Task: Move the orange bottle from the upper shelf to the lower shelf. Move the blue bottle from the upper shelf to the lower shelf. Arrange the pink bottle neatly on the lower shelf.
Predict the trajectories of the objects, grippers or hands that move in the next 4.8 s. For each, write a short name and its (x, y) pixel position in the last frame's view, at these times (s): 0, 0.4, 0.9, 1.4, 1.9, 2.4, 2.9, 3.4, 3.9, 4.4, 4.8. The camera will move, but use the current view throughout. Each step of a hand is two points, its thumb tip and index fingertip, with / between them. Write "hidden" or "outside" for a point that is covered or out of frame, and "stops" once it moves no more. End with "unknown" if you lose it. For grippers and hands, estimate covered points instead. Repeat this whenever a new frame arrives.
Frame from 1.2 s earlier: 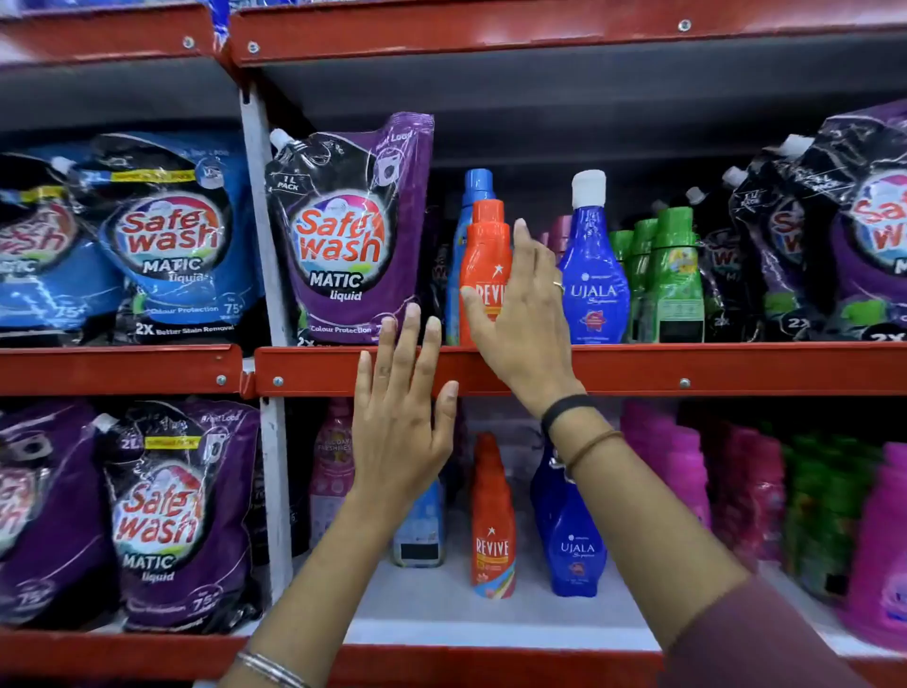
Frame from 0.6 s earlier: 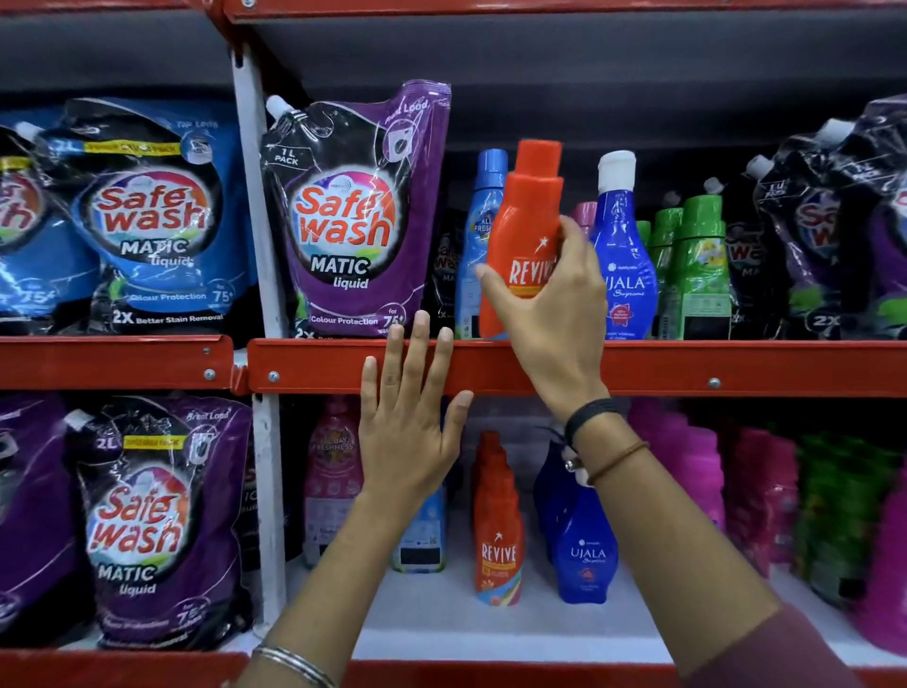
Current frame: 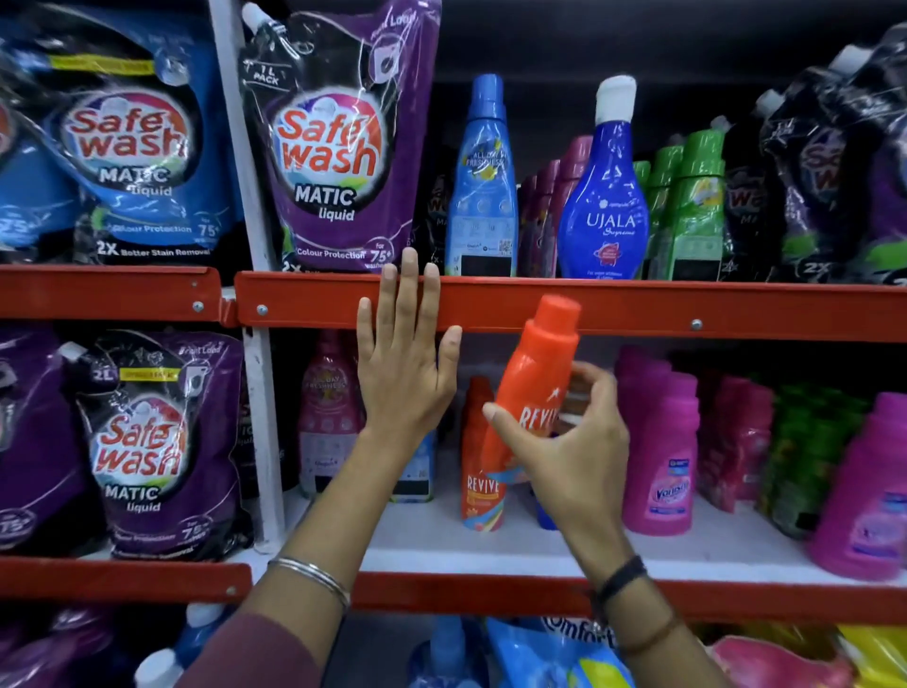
orange Revive bottle: (531, 390) (490, 489) (487, 497) stops
blue Ujala bottle with white cap: (607, 187) (607, 187) (607, 187) (607, 187) (607, 186) (704, 162) (631, 428) (575, 492) stops
right hand: (486, 410)/(558, 368) (454, 507)/(509, 476) (453, 511)/(510, 479) (590, 307)/(638, 299) (559, 239)/(642, 202) (605, 236)/(727, 189) (575, 475)/(657, 422) (540, 527)/(596, 486) (629, 497)/(652, 478) (825, 473)/outside (840, 487)/outside

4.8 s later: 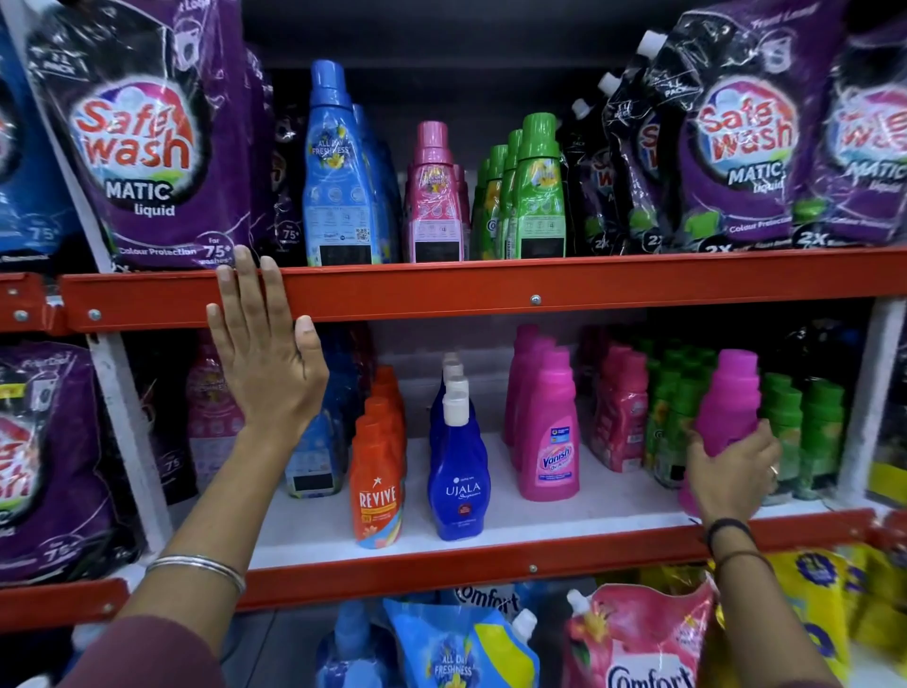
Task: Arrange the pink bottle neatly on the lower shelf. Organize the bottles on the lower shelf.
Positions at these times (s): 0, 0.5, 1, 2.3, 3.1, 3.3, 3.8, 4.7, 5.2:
pink Vanish bottle: (724, 433) (698, 431) (584, 444) (562, 443) stops
left hand: (298, 312)/(256, 256) (299, 313)/(255, 257) (299, 314)/(257, 258) (531, 475)/(532, 444) (520, 460)/(534, 459) (520, 459)/(533, 457) (428, 504)/(434, 473) (419, 487)/(436, 463) (313, 493)/(343, 468)
right hand: (694, 439)/(764, 427) (670, 437)/(728, 418) (552, 446)/(607, 423) (660, 459)/(614, 457) (641, 451)/(587, 466) (638, 451)/(587, 466) (541, 501)/(517, 489) (506, 474)/(486, 472) (403, 481)/(374, 491)

